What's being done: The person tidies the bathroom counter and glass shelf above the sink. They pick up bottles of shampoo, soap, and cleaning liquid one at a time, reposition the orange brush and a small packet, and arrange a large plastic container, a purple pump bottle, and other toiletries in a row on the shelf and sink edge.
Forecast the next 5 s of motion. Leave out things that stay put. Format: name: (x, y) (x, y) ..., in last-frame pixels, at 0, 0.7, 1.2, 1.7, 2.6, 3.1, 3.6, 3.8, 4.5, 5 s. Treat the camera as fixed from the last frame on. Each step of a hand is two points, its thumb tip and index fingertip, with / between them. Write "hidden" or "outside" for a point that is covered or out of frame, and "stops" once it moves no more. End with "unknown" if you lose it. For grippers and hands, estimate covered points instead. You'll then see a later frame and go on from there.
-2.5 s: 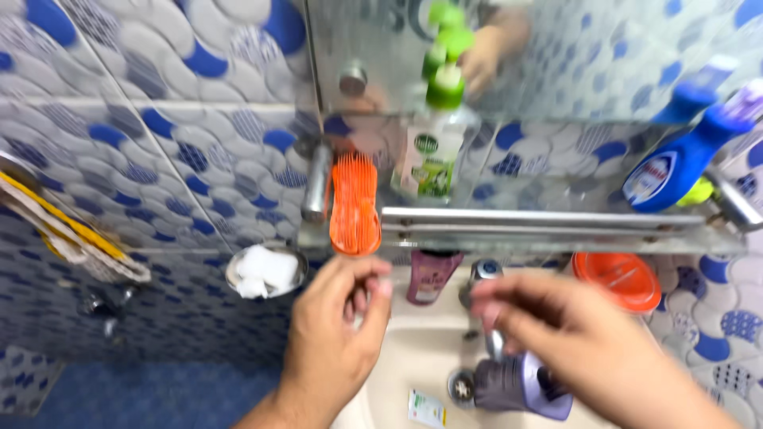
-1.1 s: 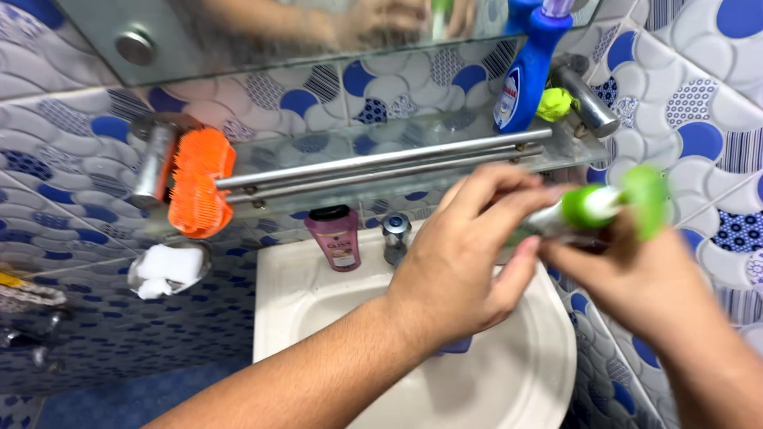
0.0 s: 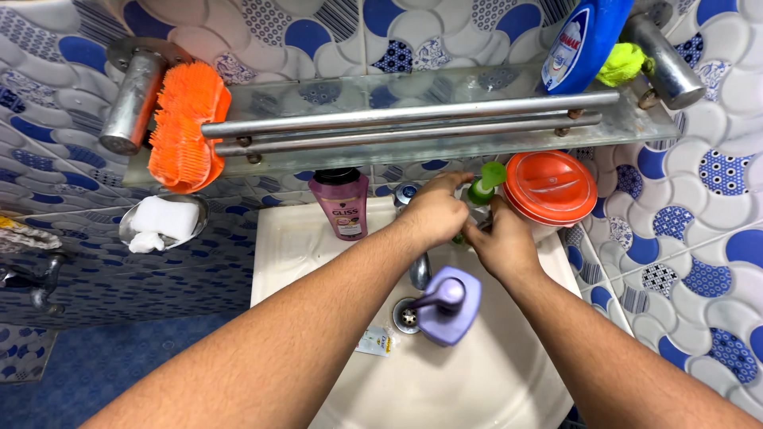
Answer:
clear Dettol soap bottle with green pump: (476, 207) (459, 214) stops
small blue bottle with pale cap: (584, 38) (584, 38) outside outside (309, 229) (306, 230) (287, 234) stops
plastic container with orange lid: (546, 197) (546, 197) (546, 197) (546, 197) (546, 197) (546, 197) (546, 197) (546, 197) (532, 196) (565, 249)
left hand: (458, 207)/(469, 174) (434, 235)/(448, 204) (596, 17)/outside outside (284, 242)/(294, 216) (297, 244)/(295, 220) (299, 316)/(291, 290) (386, 359)/(374, 296) (475, 358)/(441, 287) (461, 343)/(434, 286)
right hand: (463, 224)/(481, 206) (616, 193)/(607, 193) (591, 40)/(629, 1) (622, 26)/outside (316, 244)/(325, 230) (313, 279)/(329, 238) (448, 365)/(470, 353) (489, 343)/(504, 327) (518, 221)/(548, 170) (549, 268)/(602, 224)

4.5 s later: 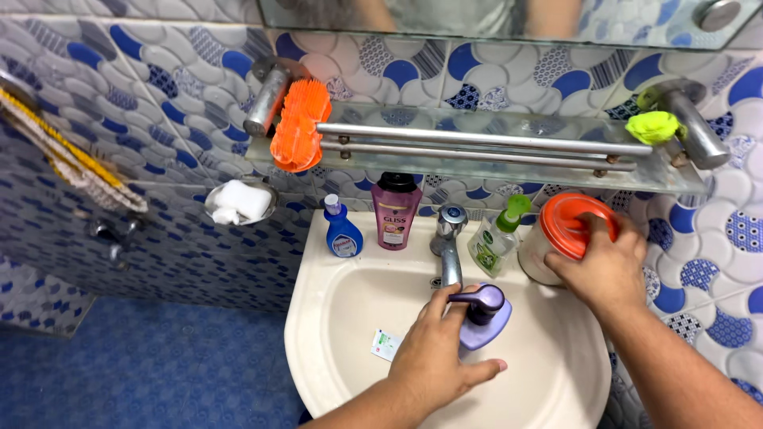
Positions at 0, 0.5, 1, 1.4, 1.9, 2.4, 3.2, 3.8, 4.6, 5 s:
plastic container with orange lid: (566, 238) (594, 291) (737, 118) (601, 62) (409, 18) (292, 21) (304, 41) (281, 54) (276, 46) (257, 42)
orange scrub brush: (300, 125) (300, 125) (300, 125) (300, 125) (284, 123) (146, 195) (255, 178) (229, 174) (217, 175) (208, 184)
left hand: (498, 368)/(473, 299) (485, 354)/(466, 298) (480, 359)/(460, 283) (312, 257)/(306, 203) (284, 175)/(265, 121) (109, 140)/(124, 131) (296, 116)/(252, 42) (281, 108)/(278, 71) (279, 117)/(270, 81) (265, 124)/(238, 83)
right hand: (551, 259)/(585, 216) (577, 306)/(633, 273) (710, 203)/(758, 166) (600, 86)/(637, 21) (403, 54)/outside (276, 36)/outside (276, 30)/outside (227, 57)/outside (239, 50)/outside (235, 42)/outside

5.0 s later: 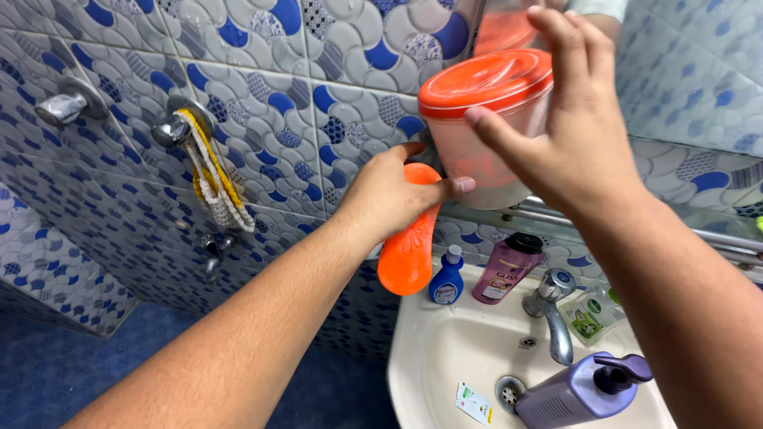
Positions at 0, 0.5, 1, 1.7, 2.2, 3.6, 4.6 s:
clear Dettol soap bottle with green pump: (595, 312) (595, 312) (595, 312) (595, 312) (595, 312) outside outside
orange scrub brush: (409, 232) (395, 329) outside (649, 341) (649, 335) (680, 337) (680, 337)
left hand: (470, 190)/(417, 146) (452, 291)/(416, 282) (701, 418)/(684, 381) (582, 334)/(577, 325) (557, 341)/(554, 328) (568, 323)/(573, 313) (565, 382)/(560, 341)
right hand: (474, 127)/(528, 26) (520, 141)/(618, 27) outside (640, 358)/(670, 353) (635, 347)/(671, 341) outside (619, 422)/(689, 352)

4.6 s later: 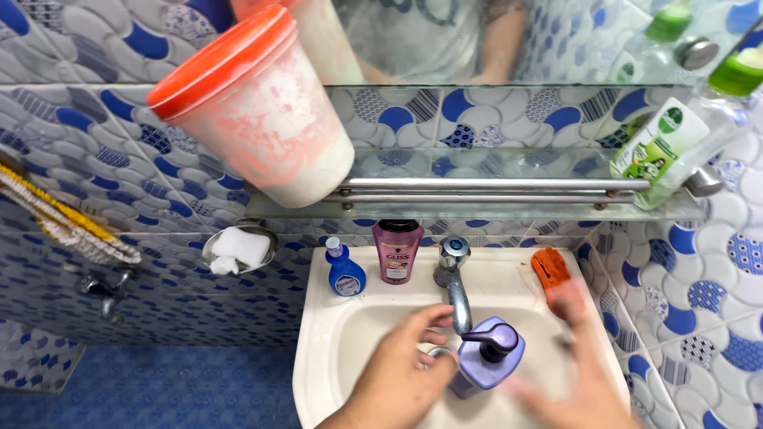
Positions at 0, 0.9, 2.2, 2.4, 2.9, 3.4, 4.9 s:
large purple pump bottle: (485, 356) (749, 34) outside (415, 2) (408, 29) (390, 52) (390, 52)
left hand: (450, 359)/(449, 314) (645, 279)/(543, 82) (428, 87)/outside (426, 114)/(345, 9) (416, 166)/(353, 65) (383, 178)/(346, 79) (307, 302)/(297, 276)
right hand: (522, 379)/(578, 295) (734, 26)/(661, 56) (429, 90)/(475, 53) (424, 94)/(467, 61) (428, 112)/(456, 78) (434, 116)/(463, 69) (449, 335)/(451, 311)

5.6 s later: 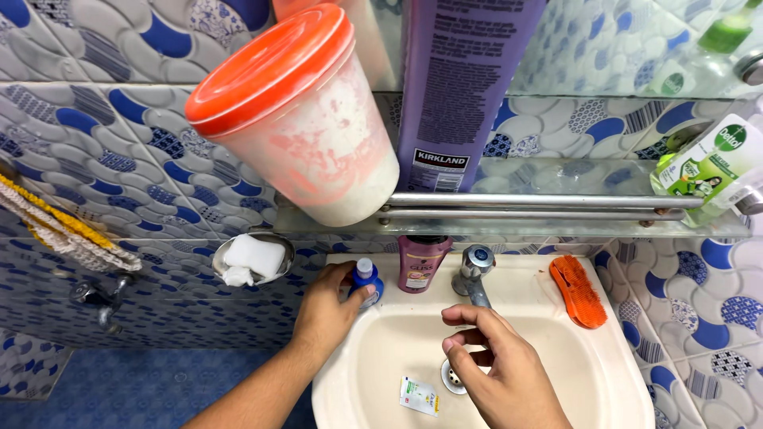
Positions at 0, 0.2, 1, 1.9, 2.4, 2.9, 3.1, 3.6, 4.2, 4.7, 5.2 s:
small blue bottle with pale cap: (366, 284) (367, 291) (646, 102) (521, 138) stops
plastic container with orange lid: (304, 122) (304, 122) (304, 122) (304, 122) (313, 121) (213, 218) (529, 355) (551, 392) (499, 368) (512, 372) (512, 372)
large purple pump bottle: (459, 83) (459, 83) (459, 83) (459, 83) (459, 83) (459, 83) (459, 83) (459, 83) (459, 83) (459, 83) (472, 54)
left hand: (371, 288)/(355, 265) (379, 305)/(360, 280) (538, 276)/(528, 201) (297, 159)/(110, 119) (338, 129)/(225, 55) (316, 390)/(119, 124) outside/(485, 326) (492, 419)/(507, 381) (397, 301)/(401, 294) (449, 28)/outside (499, 53)/outside
right hand: (442, 339)/(444, 313) (450, 355)/(452, 313) (614, 131)/(620, 108) (576, 160)/(592, 111) (678, 283)/(698, 259) (612, 359)/(662, 293) (581, 357)/(580, 293) outside/(584, 385) (491, 415)/(510, 354) (620, 272)/(607, 257) (512, 169)/(529, 108)

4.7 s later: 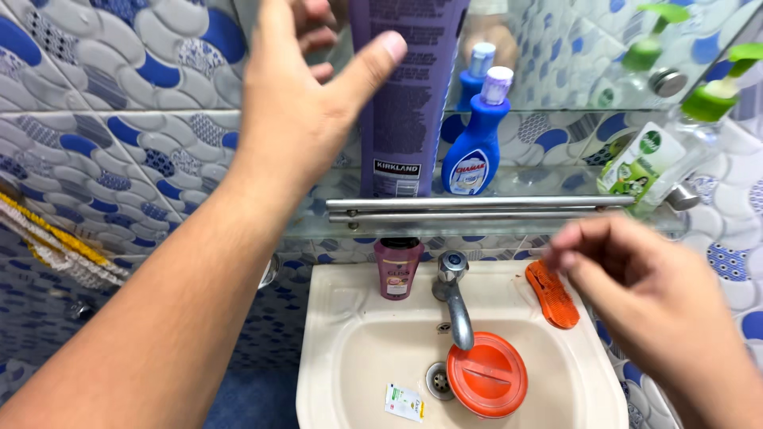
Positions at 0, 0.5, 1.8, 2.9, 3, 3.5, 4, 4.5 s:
large purple pump bottle: (405, 89) (415, 77) (314, 68) (416, 348) (420, 352) (440, 363) (433, 372) (433, 372)
left hand: (389, 58)/outside (437, 76)/(369, 28) (284, 160)/(280, 124) (405, 388)/(392, 324) (413, 387)/(400, 323) (429, 403)/(417, 330) (384, 299)/(341, 261) (401, 291)/(384, 275)
right hand: (566, 265)/(556, 252) (446, 171)/(458, 120) (323, 124)/(318, 74) (420, 389)/(426, 343) (420, 387)/(432, 337) (449, 401)/(460, 324) (484, 400)/(484, 324) (513, 359)/(502, 304)

